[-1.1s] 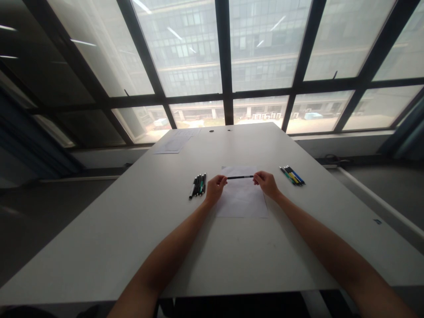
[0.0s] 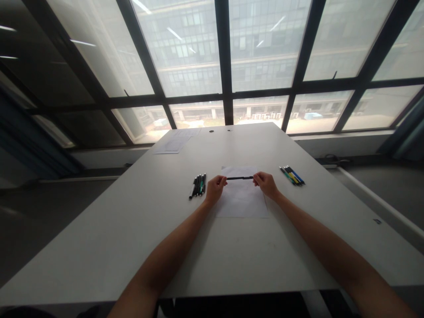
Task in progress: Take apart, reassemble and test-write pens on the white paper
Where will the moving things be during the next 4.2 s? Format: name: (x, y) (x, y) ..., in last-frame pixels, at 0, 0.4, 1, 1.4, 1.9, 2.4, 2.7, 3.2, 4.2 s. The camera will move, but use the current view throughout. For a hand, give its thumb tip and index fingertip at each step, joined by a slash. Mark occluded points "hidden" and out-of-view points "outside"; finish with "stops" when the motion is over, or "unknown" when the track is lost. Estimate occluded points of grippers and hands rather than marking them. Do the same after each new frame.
black pen barrel: (242, 178) (242, 178) (242, 179) (243, 178) (242, 180) (242, 183) (243, 184) (245, 185) (244, 187)
left hand: (226, 177)/(227, 183) (226, 177)/(227, 183) (226, 177)/(226, 185) (226, 177)/(226, 184) (228, 179)/(227, 185) (229, 179)/(228, 187) (230, 180)/(230, 188) (234, 185)/(234, 185) (234, 186)/(232, 192)
right hand: (254, 175)/(254, 181) (254, 175)/(254, 182) (254, 175)/(255, 183) (254, 175)/(255, 182) (249, 181)/(249, 179) (246, 185)/(244, 184) (246, 186)/(245, 186) (245, 187)/(243, 186) (243, 189)/(242, 192)

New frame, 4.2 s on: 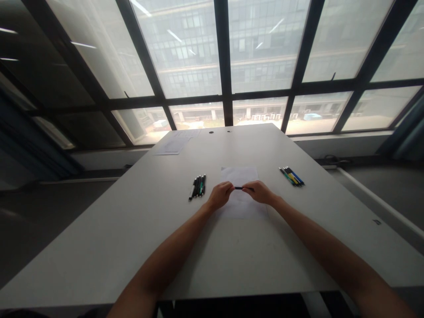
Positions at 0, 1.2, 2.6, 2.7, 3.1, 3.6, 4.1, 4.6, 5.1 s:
left hand: (234, 187)/(232, 193) (233, 185)/(232, 188) (233, 186)/(233, 185) (233, 186)/(232, 186) (234, 188)/(233, 181) (233, 186)/(233, 185) (233, 185)/(232, 188) (233, 187)/(233, 185) (233, 185)/(232, 190)

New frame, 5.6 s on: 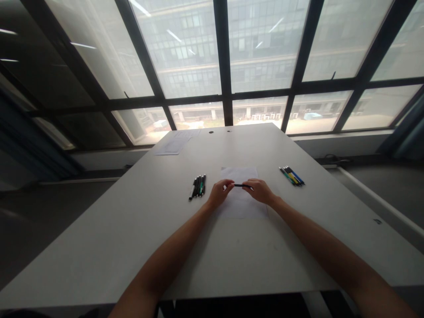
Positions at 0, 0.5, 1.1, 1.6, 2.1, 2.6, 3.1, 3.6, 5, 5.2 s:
black pen barrel: (244, 185) (245, 185) (245, 186) (246, 188) (247, 186) (249, 184) (251, 183) (253, 182) (257, 181) (258, 182)
right hand: (243, 188)/(242, 188) (244, 188)/(242, 187) (244, 188)/(242, 187) (242, 189)/(245, 191) (243, 187)/(246, 190) (245, 185)/(248, 188) (246, 184)/(248, 185) (247, 183)/(248, 183) (258, 181)/(255, 180) (259, 181)/(254, 177)

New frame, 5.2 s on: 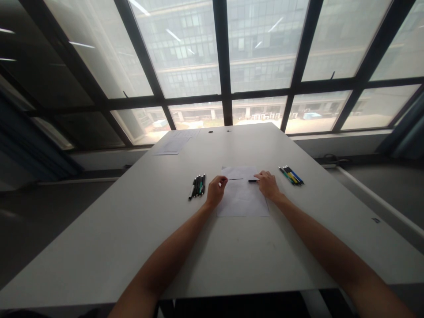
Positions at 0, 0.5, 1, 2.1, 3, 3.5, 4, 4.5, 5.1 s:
thin ink refill: (234, 179) (240, 181) (239, 181) (243, 187) stops
left hand: (227, 180)/(227, 181) (229, 182)/(229, 182) (228, 181)/(228, 181) (235, 188)/(235, 188) (236, 189)/(237, 187) (228, 183)/(229, 182) (229, 187)/(230, 185) (227, 184)/(229, 184) (219, 182)/(224, 178)
right hand: (258, 181)/(254, 177) (247, 182)/(245, 180) (248, 182)/(247, 184) (240, 190)/(239, 188) (241, 189)/(240, 191) (247, 183)/(247, 186) (249, 183)/(250, 186) (251, 182)/(250, 184) (261, 176)/(257, 175)

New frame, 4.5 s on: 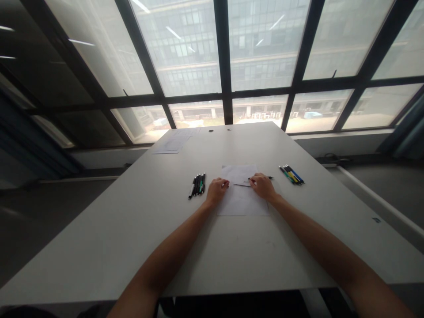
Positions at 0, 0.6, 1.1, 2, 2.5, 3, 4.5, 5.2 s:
thin ink refill: (244, 185) (245, 185) (245, 185) (245, 185) (245, 185) (251, 173) (247, 184) (246, 181)
small pen tip cone: (227, 185) (227, 186) (227, 186) (229, 187) (229, 187) (228, 186) (231, 185) (236, 185)
left hand: (227, 183)/(229, 183) (219, 180)/(224, 177) (221, 181)/(224, 178) (229, 187)/(228, 186) (230, 187)/(229, 186) (228, 186)/(228, 185) (230, 187)/(231, 185) (235, 187)/(236, 186)
right hand: (251, 181)/(251, 183) (261, 175)/(258, 174) (261, 175)/(258, 174) (249, 185)/(248, 185) (249, 184)/(248, 187) (256, 178)/(252, 177) (248, 185)/(247, 185) (246, 181)/(245, 183)

